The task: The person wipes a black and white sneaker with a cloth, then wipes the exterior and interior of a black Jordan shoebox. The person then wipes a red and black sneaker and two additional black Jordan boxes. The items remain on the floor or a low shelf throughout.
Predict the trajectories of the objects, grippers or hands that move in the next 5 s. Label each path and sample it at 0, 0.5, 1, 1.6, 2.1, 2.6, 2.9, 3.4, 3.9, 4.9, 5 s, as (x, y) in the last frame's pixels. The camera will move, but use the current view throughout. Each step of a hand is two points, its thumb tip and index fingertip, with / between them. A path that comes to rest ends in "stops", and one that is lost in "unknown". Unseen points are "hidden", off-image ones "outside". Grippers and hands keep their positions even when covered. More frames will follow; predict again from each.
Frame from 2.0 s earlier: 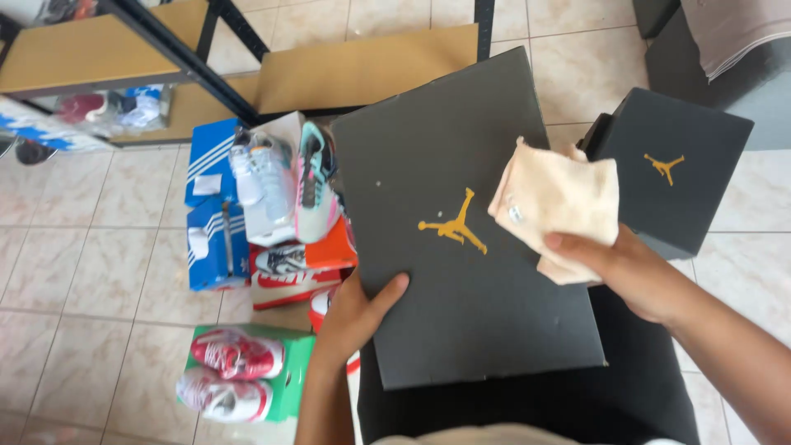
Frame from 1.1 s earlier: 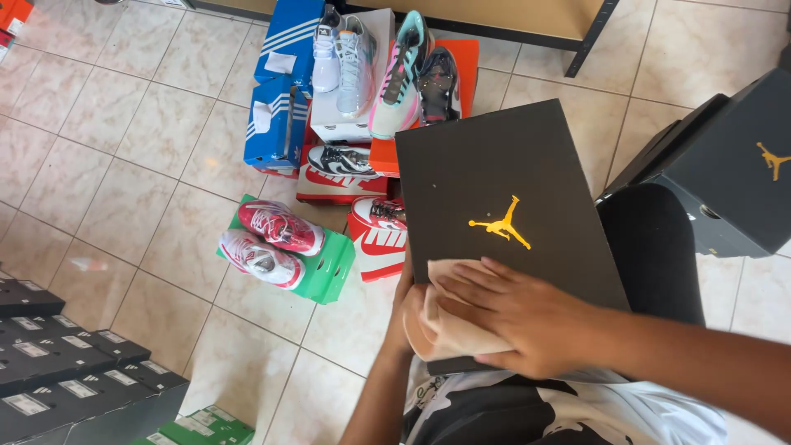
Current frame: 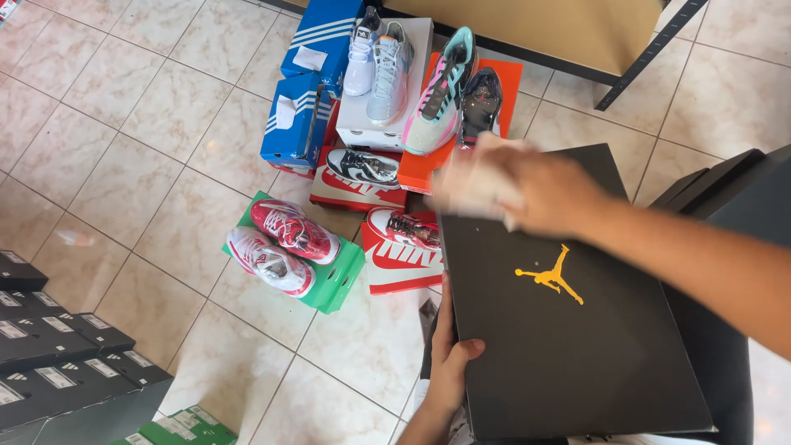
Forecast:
black Jordan shoebox: (562, 290) (553, 290) (551, 287) (552, 288) (559, 304) (558, 298) (541, 264) (547, 274) (546, 279) (532, 270) (519, 271)
beige cloth: (476, 183) (470, 161) (461, 230) (475, 272) (500, 215) (549, 198) (499, 375) (494, 357) (503, 197) (607, 256) (603, 281)
left hand: (477, 353)/(453, 276) (479, 364)/(449, 282) (473, 353)/(447, 284) (466, 347)/(443, 282) (478, 365)/(457, 288) (475, 359)/(453, 281) (458, 310)/(434, 250) (463, 313)/(443, 261) (463, 327)/(447, 261) (521, 223)/(485, 161) (534, 174)/(492, 134)
right hand: (503, 210)/(496, 181) (499, 167)/(438, 167) (470, 276)/(436, 235) (506, 314)/(467, 261) (518, 245)/(516, 189) (565, 223)/(574, 163) (519, 390)/(495, 340) (500, 395)/(482, 323) (506, 239)/(502, 182) (613, 285)/(608, 233) (600, 312)/(597, 257)

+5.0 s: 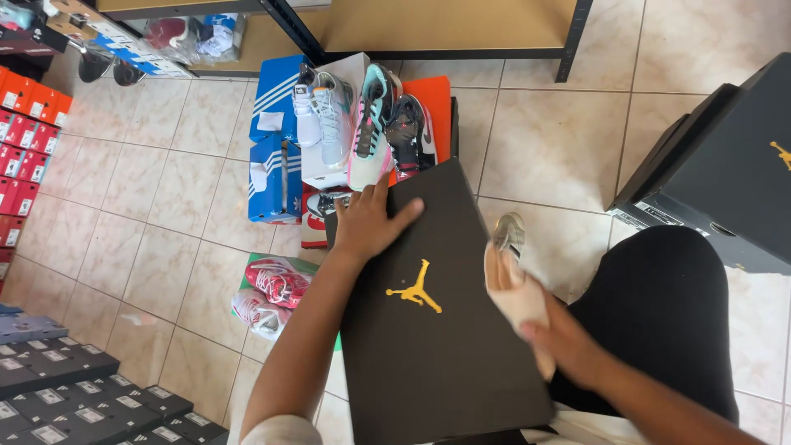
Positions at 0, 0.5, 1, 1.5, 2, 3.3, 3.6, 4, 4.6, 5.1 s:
black Jordan shoebox: (435, 307) (429, 311) (435, 311) (433, 307) (434, 291) (467, 243) (462, 233) (452, 243) (479, 269) (483, 252)
beige cloth: (519, 297) (470, 177) (479, 180) (491, 215) (529, 291) (485, 346) (451, 356) (535, 212) (434, 247) (458, 260)
left hand: (424, 213)/(387, 180) (418, 200)/(386, 199) (423, 199)/(389, 199) (417, 202)/(386, 199) (413, 193)/(387, 187) (387, 182)/(369, 190) (381, 180)/(365, 189) (380, 178)/(363, 189) (404, 175)/(375, 181) (394, 175)/(377, 172)
right hand: (517, 331)/(513, 271) (472, 198)/(468, 192) (483, 206)/(469, 210) (500, 238)/(485, 238) (520, 325)/(516, 285) (477, 386)/(458, 374) (444, 395)/(429, 388) (517, 276)/(529, 231) (466, 312)/(445, 280) (565, 212)/(546, 218)

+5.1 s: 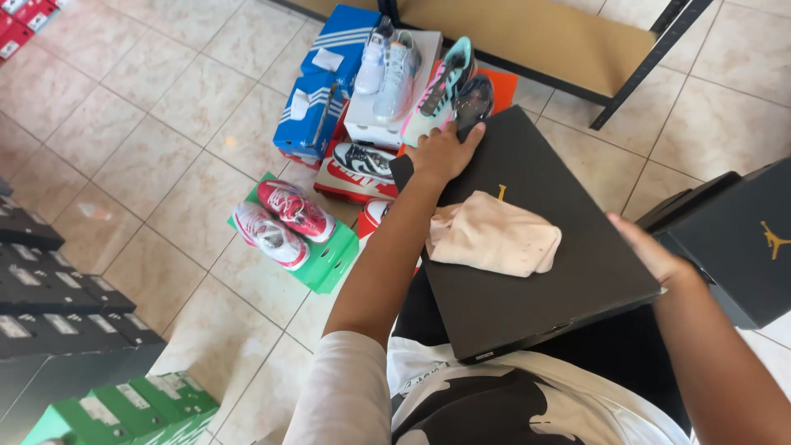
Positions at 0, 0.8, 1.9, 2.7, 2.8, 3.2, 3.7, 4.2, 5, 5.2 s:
black Jordan shoebox: (525, 232) (513, 250) (524, 256) (562, 219) (590, 176) outside outside (624, 13) (624, 7) (624, 5)
beige cloth: (494, 236) (505, 161) (427, 299) (412, 293) (441, 279) (508, 132) (526, 96) (546, 93) (553, 100) (552, 92)
left hand: (481, 131)/(455, 131) (539, 163)/(536, 135) (441, 283)/(433, 243) (412, 253)/(436, 250) (450, 220)/(457, 208) (531, 48)/(510, 55) (546, 23)/(531, 32) (567, 24)/(538, 40) (572, 34)/(552, 43) (572, 29)/(555, 35)
right hand: (615, 218)/(589, 224) (590, 264)/(567, 247) (614, 290)/(588, 293) (635, 291)/(615, 269) (659, 245)/(642, 225) (688, 32)/(678, 30) (650, 36)/(653, 31) (648, 43)/(646, 47) (641, 38)/(632, 79) (636, 44)/(627, 84)

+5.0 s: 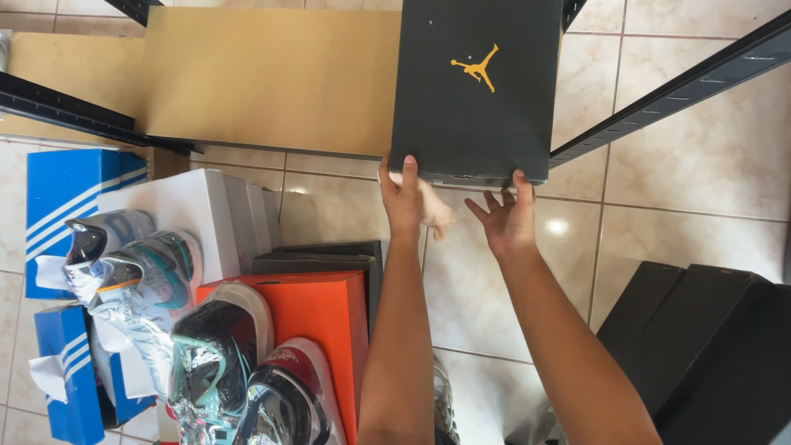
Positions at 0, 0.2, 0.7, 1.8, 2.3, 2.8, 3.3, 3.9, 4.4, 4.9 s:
beige cloth: (431, 206) (425, 195) (433, 207) outside outside outside outside outside outside outside
black Jordan shoebox: (748, 371) (748, 371) (748, 371) (748, 371) (772, 394) (764, 395) outside outside outside outside
left hand: (410, 155)/(390, 153) (406, 146)/(389, 141) (416, 152)/(384, 152) outside/(640, 429) (680, 441)/(656, 391) outside/(735, 414) outside outside outside outside
right hand: (518, 164)/(528, 179) (514, 165)/(525, 183) (520, 169)/(525, 181) outside/(690, 430) outside outside outside outside outside outside

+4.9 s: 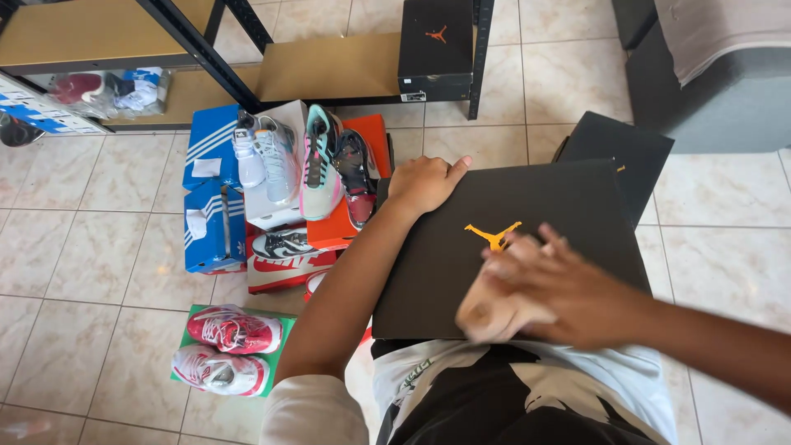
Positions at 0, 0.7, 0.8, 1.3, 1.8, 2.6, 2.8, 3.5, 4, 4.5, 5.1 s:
beige cloth: (497, 307) (451, 182) (404, 222) (386, 220) (475, 179) (524, 327) (579, 199) (606, 139) (597, 162) (605, 292) (558, 229)
black Jordan shoebox: (513, 253) (521, 258) (517, 255) (517, 255) (518, 253) (521, 249) (524, 253) (532, 244) (512, 246) (495, 245) (504, 206)
left hand: (466, 159)/(446, 184) (404, 162)/(413, 154) (393, 166)/(398, 147) (392, 180)/(397, 159) (440, 151)/(441, 151) (453, 151)/(427, 177) (458, 148)/(430, 179) (466, 158)/(434, 184) (449, 173)/(417, 189) (437, 174)/(403, 198) (434, 147)/(402, 166)
right hand: (521, 318)/(493, 263) (459, 208)/(440, 163) (407, 258)/(379, 219) (400, 253)/(380, 211) (484, 224)/(464, 178) (546, 369)/(501, 335) (585, 236)/(565, 198) (609, 182)/(609, 156) (592, 192)/(578, 186) (601, 333)/(602, 270) (522, 256)/(531, 244)

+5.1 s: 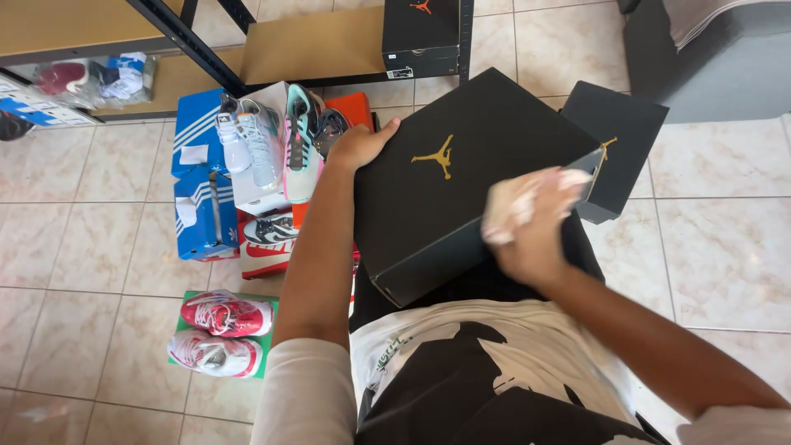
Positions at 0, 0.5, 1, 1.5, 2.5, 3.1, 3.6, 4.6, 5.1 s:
beige cloth: (525, 201) (566, 172) (576, 166) (537, 199) (455, 199) (409, 255) (359, 227) (428, 290) (329, 230)
black Jordan shoebox: (467, 179) (467, 172) (475, 173) (477, 168) (492, 162) (467, 167) (473, 173) (474, 175) (474, 186)
left hand: (400, 122)/(372, 143) (396, 120)/(377, 145) (402, 121)/(377, 143) (396, 121)/(377, 149) (395, 128)/(390, 130) (401, 271)/(386, 248) (381, 251)/(390, 245) (388, 296)/(395, 291) (327, 238)/(344, 231)
right hand: (491, 230)/(499, 218) (521, 209)/(577, 163) (527, 188)/(596, 159) (528, 236)/(510, 232) (458, 219)/(444, 185) (484, 94)/(515, 67) (491, 93)/(525, 63) (488, 88)/(522, 64) (468, 94)/(485, 65)

